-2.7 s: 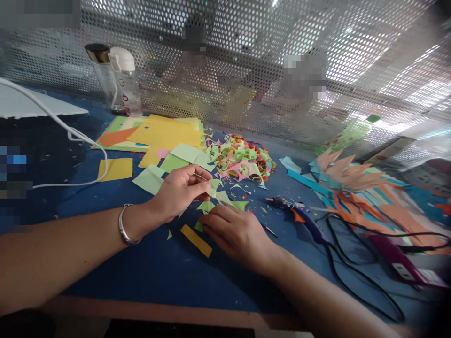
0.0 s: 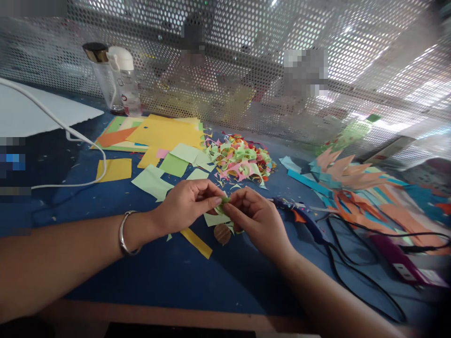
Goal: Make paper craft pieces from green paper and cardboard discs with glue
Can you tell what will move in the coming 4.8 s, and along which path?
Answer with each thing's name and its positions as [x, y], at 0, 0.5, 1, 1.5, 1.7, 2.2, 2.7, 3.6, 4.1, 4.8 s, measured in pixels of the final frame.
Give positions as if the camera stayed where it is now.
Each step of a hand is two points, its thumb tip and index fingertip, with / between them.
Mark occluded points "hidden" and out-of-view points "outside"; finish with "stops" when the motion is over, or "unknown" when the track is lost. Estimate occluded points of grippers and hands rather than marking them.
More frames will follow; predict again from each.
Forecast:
blue hot glue gun: [302, 214] [302, 214] [302, 214] [302, 214] [302, 214] [302, 214] [302, 214] [302, 214] [305, 213] [324, 195]
folded green paper piece: [224, 202] [222, 207] [221, 206] [221, 208] [221, 206] [221, 208] [224, 208] [223, 196] [221, 193] [219, 190]
left hand: [224, 203]/[224, 201] [224, 204]/[225, 203] [224, 209]/[218, 206] [224, 208]/[216, 200] [221, 208]/[213, 201] [229, 213]/[217, 206] [224, 214]/[218, 205] [217, 198]/[219, 196] [215, 195]/[218, 193] [215, 191]/[216, 189]
right hand: [223, 205]/[230, 208] [224, 206]/[230, 211] [223, 207]/[228, 210] [224, 209]/[228, 213] [224, 208]/[228, 211] [224, 209]/[227, 212] [232, 202]/[235, 215] [293, 204]/[297, 209] [303, 223]/[308, 216] [321, 206]/[323, 211]

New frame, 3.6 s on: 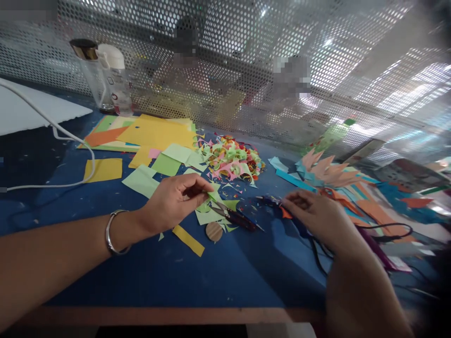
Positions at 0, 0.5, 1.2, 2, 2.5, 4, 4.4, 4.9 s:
blue hot glue gun: [280, 203] [290, 208] [303, 189] [313, 184] [282, 209] [272, 218] [272, 218] [281, 216]
folded green paper piece: [214, 194] [212, 191] [211, 188] [211, 187] [215, 195] [219, 206] [218, 205] [218, 200]
left hand: [208, 197]/[210, 194] [207, 194]/[209, 192] [206, 189]/[208, 188] [207, 191]/[208, 188] [209, 198]/[213, 193] [210, 208]/[217, 203] [210, 207]/[215, 201] [217, 204]/[217, 197]
right hand: [281, 201]/[284, 206] [289, 219]/[295, 212] [304, 202]/[307, 207] [310, 202]/[302, 209] [259, 227]/[262, 238] [256, 229]/[256, 230] [259, 228]/[257, 232] [261, 225]/[265, 234]

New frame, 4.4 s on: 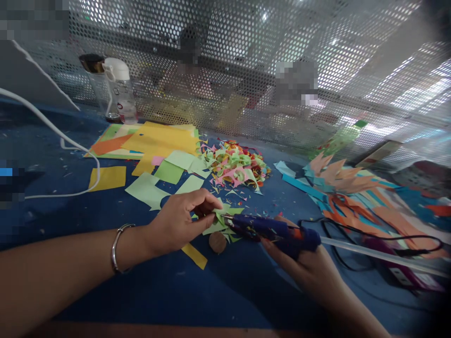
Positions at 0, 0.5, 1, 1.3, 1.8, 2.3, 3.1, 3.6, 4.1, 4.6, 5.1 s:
blue hot glue gun: [279, 232] [288, 230] [301, 215] [298, 228] stops
folded green paper piece: [221, 216] [222, 211] [218, 207] [218, 209] [216, 217] [222, 220] [225, 224] [223, 222] [222, 217] stops
left hand: [213, 217]/[218, 212] [220, 215]/[220, 207] [220, 216]/[213, 206] [221, 218]/[212, 210] [226, 227]/[213, 217] [222, 220]/[218, 219] [226, 225]/[217, 229] [227, 228]/[218, 230] [226, 213]/[223, 218] [223, 213]/[218, 211] [224, 217]/[221, 208]
right hand: [265, 241]/[264, 244] [267, 237]/[272, 246] [291, 217]/[306, 243] [293, 218]/[302, 225] [225, 219]/[224, 225] [227, 218]/[226, 225] [227, 219]/[227, 228] [228, 220]/[230, 229] [229, 224]/[227, 228] [224, 226]/[223, 226] [226, 223]/[223, 223]

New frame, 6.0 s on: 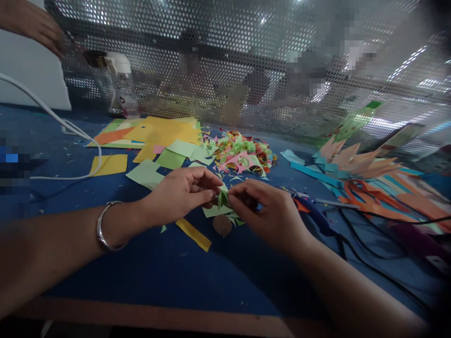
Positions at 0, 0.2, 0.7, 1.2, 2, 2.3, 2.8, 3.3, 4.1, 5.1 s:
blue hot glue gun: [309, 207] [309, 207] [309, 207] [309, 207] [309, 207] [309, 207] [309, 207] [309, 207] [334, 194] [291, 205]
left hand: [218, 195]/[221, 188] [218, 199]/[220, 185] [228, 195]/[222, 187] [227, 202]/[223, 189] [217, 198]/[222, 189] [216, 198]/[219, 185] [216, 192]/[214, 186] [216, 187]/[211, 184] [217, 191]/[211, 188] [219, 197]/[214, 198]
right hand: [233, 199]/[231, 204] [234, 199]/[232, 205] [235, 197]/[233, 203] [235, 197]/[233, 203] [234, 201]/[231, 206] [231, 202]/[230, 209] [249, 191]/[247, 193] [305, 203]/[311, 207] [328, 205]/[342, 210] [286, 214]/[307, 241]

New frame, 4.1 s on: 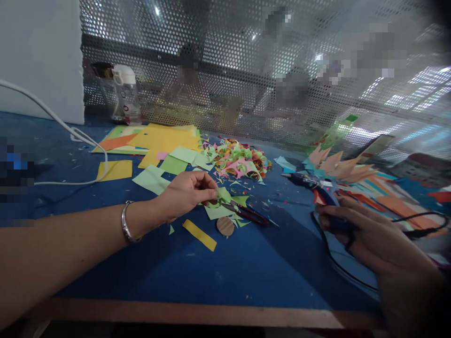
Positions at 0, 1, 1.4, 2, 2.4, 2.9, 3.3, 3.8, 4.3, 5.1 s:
blue hot glue gun: [323, 194] [297, 202] [285, 215] [282, 218] [282, 219] [284, 219] [287, 220] [297, 219] [291, 223] [290, 224]
folded green paper piece: [223, 195] [223, 200] [226, 211] [227, 217] [227, 218] [227, 218] [227, 219] [227, 217] [226, 219] [226, 221]
left hand: [222, 194]/[215, 192] [224, 200]/[219, 201] [222, 206]/[220, 206] [222, 212]/[220, 212] [222, 213]/[220, 213] [221, 214]/[221, 214] [221, 214]/[221, 215] [223, 215]/[221, 214] [222, 216]/[221, 216] [221, 217]/[221, 217]
right hand: [319, 206]/[331, 210] [284, 214]/[303, 238] [274, 230]/[284, 246] [275, 230]/[294, 256] [277, 231]/[294, 256] [278, 232]/[296, 258] [280, 233]/[293, 256] [283, 228]/[291, 251] [283, 232]/[290, 250] [276, 238]/[292, 253]

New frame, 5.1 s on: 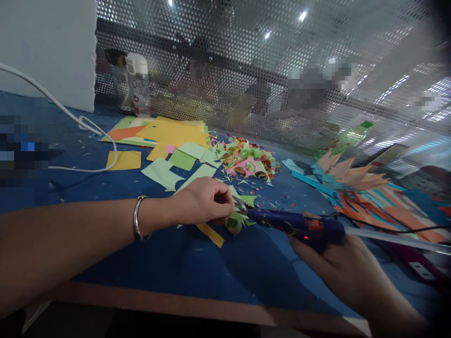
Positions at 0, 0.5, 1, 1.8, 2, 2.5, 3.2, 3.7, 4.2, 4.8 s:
blue hot glue gun: [302, 226] [303, 227] [317, 212] [312, 203] stops
folded green paper piece: [235, 219] [236, 219] [238, 219] [243, 206] [245, 205] [245, 198] [241, 197] [214, 219] stops
left hand: [230, 214]/[230, 214] [230, 214]/[231, 216] [238, 215]/[235, 213] [237, 201]/[237, 201] [239, 202]/[237, 201] [244, 196]/[235, 199] [245, 201]/[231, 195] [220, 177]/[223, 161] [221, 176]/[226, 169] [212, 184]/[221, 181]
right hand: [286, 239]/[300, 256] [289, 239]/[304, 267] [294, 224]/[307, 243] [316, 211]/[325, 219] [280, 215]/[280, 217] [254, 206]/[253, 214] [246, 205]/[245, 214] [259, 197]/[259, 207] [235, 222]/[237, 232] [258, 214]/[258, 219]

